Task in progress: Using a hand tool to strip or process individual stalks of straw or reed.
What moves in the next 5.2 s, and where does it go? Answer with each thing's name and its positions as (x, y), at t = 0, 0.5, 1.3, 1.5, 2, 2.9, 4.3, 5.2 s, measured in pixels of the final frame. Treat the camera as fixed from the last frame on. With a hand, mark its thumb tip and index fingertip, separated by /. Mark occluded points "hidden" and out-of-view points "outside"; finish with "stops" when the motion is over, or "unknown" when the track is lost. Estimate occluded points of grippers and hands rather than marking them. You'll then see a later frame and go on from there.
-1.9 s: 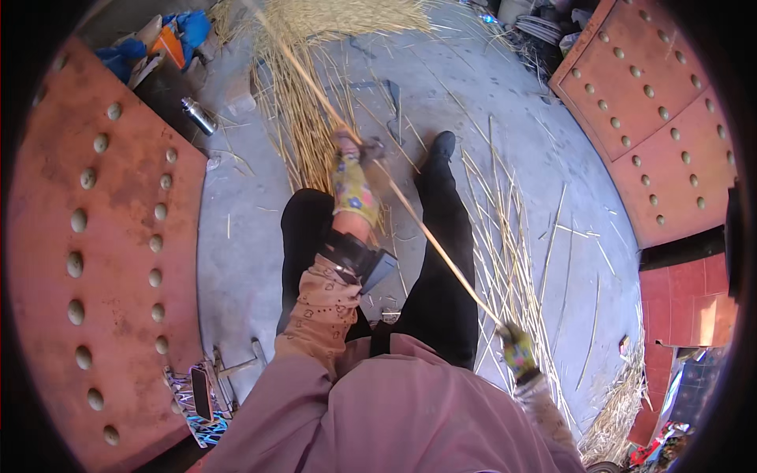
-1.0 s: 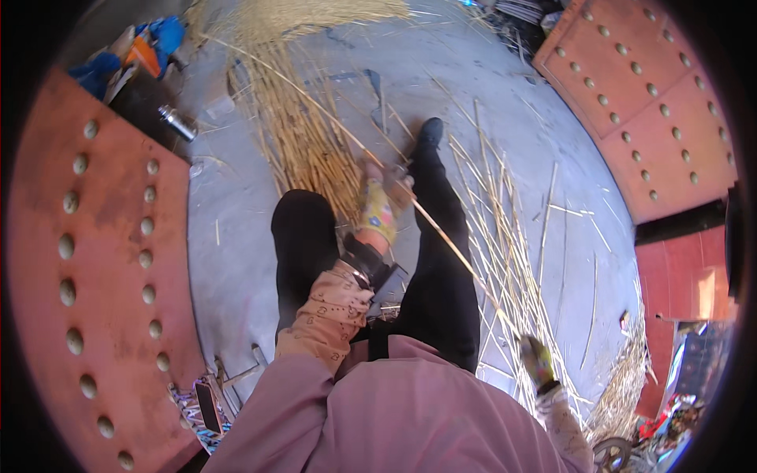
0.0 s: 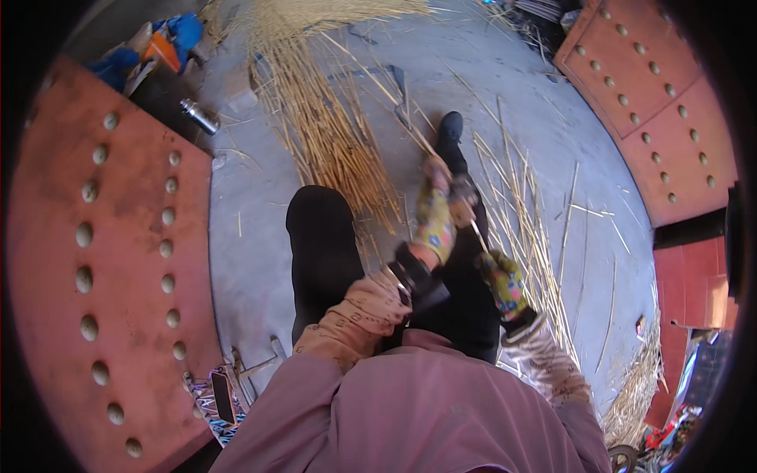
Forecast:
wooden stripping tool: (462, 202) (294, 139) (329, 168) (338, 183) (406, 247) (380, 228) (337, 155) (268, 144)
long reed stalk: (478, 234) (555, 310) hidden hidden hidden hidden hidden hidden
long reed stalk: hidden hidden (420, 150) (359, 131) (405, 146) (366, 148) (378, 171) (548, 301)
left hand: (435, 174)/(444, 173) (257, 128)/(278, 124) (306, 152)/(335, 164) (314, 163)/(338, 173) (401, 218)/(420, 226) (363, 196)/(388, 215) (308, 143)/(340, 141) (239, 137)/(264, 129)
right hand: (484, 259)/(477, 264) (559, 300)/(564, 293) (417, 161)/(423, 159) (369, 154)/(362, 154) (425, 136)/(420, 142) (423, 145)/(404, 154) (503, 281)/(499, 280) (550, 299)/(551, 291)

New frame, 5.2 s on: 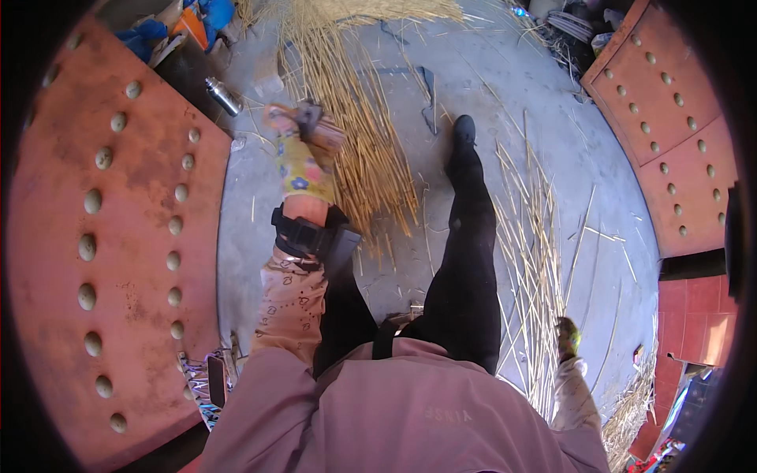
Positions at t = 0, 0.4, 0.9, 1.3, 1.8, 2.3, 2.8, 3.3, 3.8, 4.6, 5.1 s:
wooden stripping tool: (316, 125) (355, 155) (349, 166) (358, 176) (314, 172) (316, 175) (349, 173) (399, 184) (423, 241) (419, 282) (408, 193)
long reed stalk: hidden hidden hidden hidden hidden hidden (378, 109) (381, 90) (542, 89) (505, 73) (410, 85)
left hand: (288, 114)/(313, 110) (325, 138)/(349, 141) (323, 153)/(348, 160) (329, 156)/(353, 160) (289, 166)/(315, 160) (290, 167)/(317, 161) (320, 151)/(345, 154) (388, 159)/(406, 167) (417, 211)/(432, 232) (422, 243)/(433, 274) (389, 160)/(411, 180)
right hand: (561, 323)/(563, 315) (456, 161)/(450, 154) (402, 197)/(407, 192) (397, 211)/(397, 209) (377, 213)/(377, 207) (373, 224)/(375, 222) (391, 181)/(389, 184) (431, 274)/(423, 270) (526, 118)/(511, 118) (502, 109)/(491, 113) (453, 139)/(442, 137)

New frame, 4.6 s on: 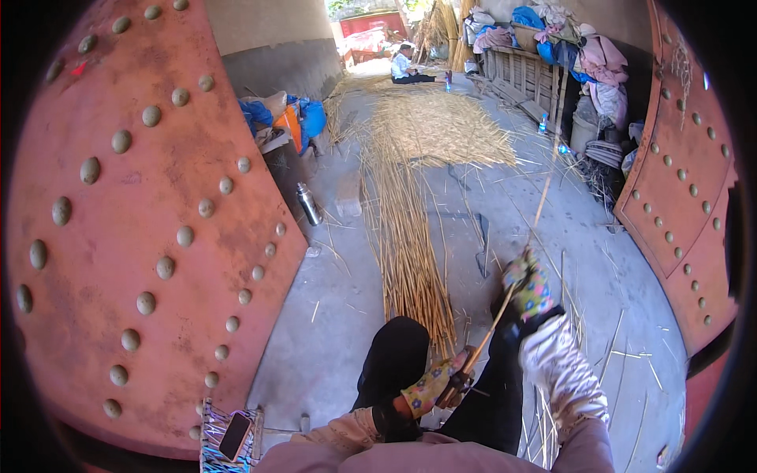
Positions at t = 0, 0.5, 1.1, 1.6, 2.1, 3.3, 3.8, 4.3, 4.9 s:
wooden stripping tool: (458, 378) (458, 314) (484, 285) (506, 325) (545, 346) (549, 324) hidden hidden hidden
long reed stalk: (536, 222) (469, 235) (455, 241) (462, 243) (540, 366) (569, 362) (559, 371) hidden hidden
left hand: (464, 349)/(469, 374) (449, 289)/(462, 305) (468, 265)/(479, 271) (492, 303)/(501, 309) (533, 332)/(537, 337) (549, 299)/(554, 299) (518, 270)/(528, 277) (464, 262)/(469, 265) (442, 279)/(447, 266)
right hand: (533, 251)/(524, 255) (495, 277)/(488, 275) (534, 408)/(533, 412) (517, 353)/(514, 349) (530, 393)/(534, 383) (562, 397)/(565, 391) (557, 401)/(559, 396) (577, 431)/(598, 422) unknown

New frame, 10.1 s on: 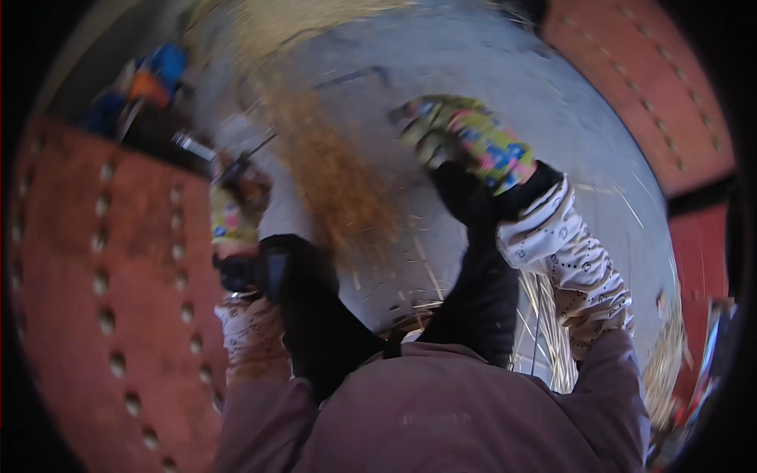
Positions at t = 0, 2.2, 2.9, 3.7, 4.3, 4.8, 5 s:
wooden stripping tool: (245, 181) (351, 343) (351, 320) (374, 217) (427, 214) (364, 214) (438, 232)
long reed stalk: hidden (385, 154) (333, 195) (295, 134) (321, 143) (413, 221) (460, 256)
left hand: (233, 159)/(247, 157) (332, 324)/(357, 315) (333, 290)/(363, 308) (325, 192)/(348, 192) (387, 196)/(412, 190) (334, 203)/(360, 198) (397, 210)/(416, 203)
right hand: (442, 138)/(413, 121) (378, 90)/(361, 98) (353, 169)/(350, 186) (463, 261)/(460, 269) (464, 244)/(458, 233) (529, 314)/(526, 302) (476, 276)/(469, 269)

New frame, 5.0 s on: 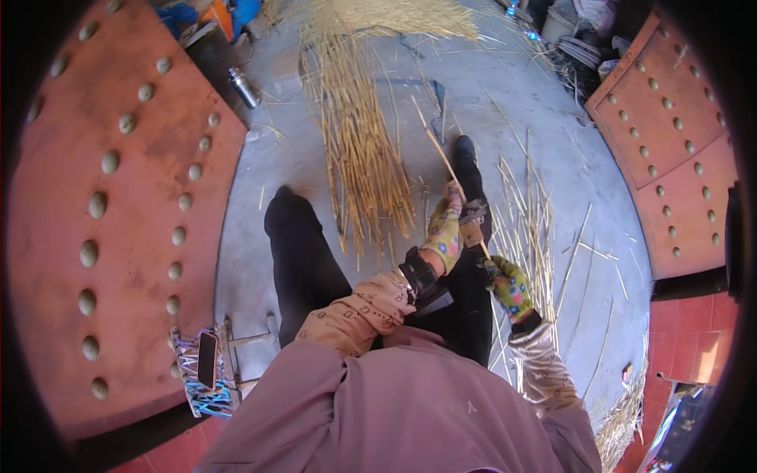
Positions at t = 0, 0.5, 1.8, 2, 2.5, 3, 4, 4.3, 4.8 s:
wooden stripping tool: (472, 220) (320, 150) (338, 187) (342, 200) (380, 241) (405, 270) (392, 305) (385, 287) (397, 209)
long reed stalk: (484, 247) (555, 311) hidden hidden hidden hidden hidden hidden hidden
long reed stalk: hidden hidden (378, 154) (371, 145) (379, 174) (409, 222) (467, 171) (425, 183) (335, 110)
left hand: (446, 188)/(460, 191) (294, 138)/(307, 138) (320, 168)/(336, 173) (327, 178)/(343, 184) (378, 219)/(390, 228) (399, 250)/(419, 254) (394, 271)/(407, 294) (384, 252)/(398, 270) (381, 185)/(394, 196)
right hand: (491, 272)/(484, 266) (558, 302)/(565, 292) (388, 208)/(392, 214) (386, 203)/(387, 212) (390, 279)/(389, 288) (430, 271)/(416, 273) (485, 136)/(472, 128) (436, 158)/(428, 164) (423, 232)/(412, 239)

